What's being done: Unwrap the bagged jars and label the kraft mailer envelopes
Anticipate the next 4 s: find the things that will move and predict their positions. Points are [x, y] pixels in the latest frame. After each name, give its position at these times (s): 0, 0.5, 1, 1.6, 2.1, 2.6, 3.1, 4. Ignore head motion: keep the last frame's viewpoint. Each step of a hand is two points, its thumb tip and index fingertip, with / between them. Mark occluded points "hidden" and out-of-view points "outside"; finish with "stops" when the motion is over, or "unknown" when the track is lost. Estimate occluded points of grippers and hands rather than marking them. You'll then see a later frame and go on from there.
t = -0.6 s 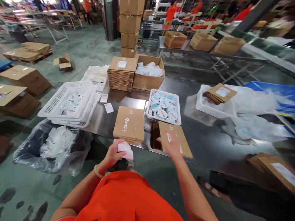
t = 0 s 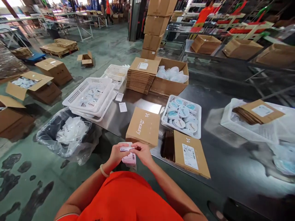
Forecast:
bunch of white shipping label sheets: [129, 155] [133, 155] [135, 154] [122, 152] [137, 152] [132, 150] [133, 156] [128, 153]
kraft mailer envelope: [144, 126] [144, 126] [144, 126] [144, 126] [168, 132] [192, 153] stops
white shipping label: [128, 151] [132, 152] [143, 133] [145, 127] [168, 137] [191, 156] stops
white shipping label: hidden hidden hidden hidden hidden [133, 150] [133, 154] [142, 129]
left hand: [132, 153]/[129, 148] [137, 154]/[136, 149] [139, 160]/[138, 155] [122, 142]/[123, 142] [137, 144]/[139, 143] [132, 142]/[128, 135] [134, 152]/[132, 147] [127, 152]/[125, 157]
right hand: [129, 148]/[130, 148] [139, 148]/[135, 149] [150, 123]/[151, 126] [133, 127]/[138, 118] [183, 137]/[182, 135] [134, 157]/[136, 158] [133, 148]/[133, 147] [147, 122]/[150, 116]

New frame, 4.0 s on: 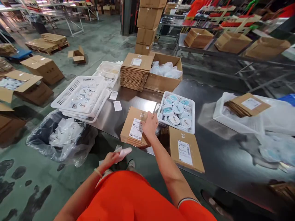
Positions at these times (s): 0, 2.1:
bunch of white shipping label sheets: [123, 153] [130, 160]
white shipping label: [137, 129] [195, 157]
left hand: [122, 153]/[120, 158] [133, 152]/[132, 146]
right hand: [142, 121]/[145, 115] [133, 149]/[133, 148]

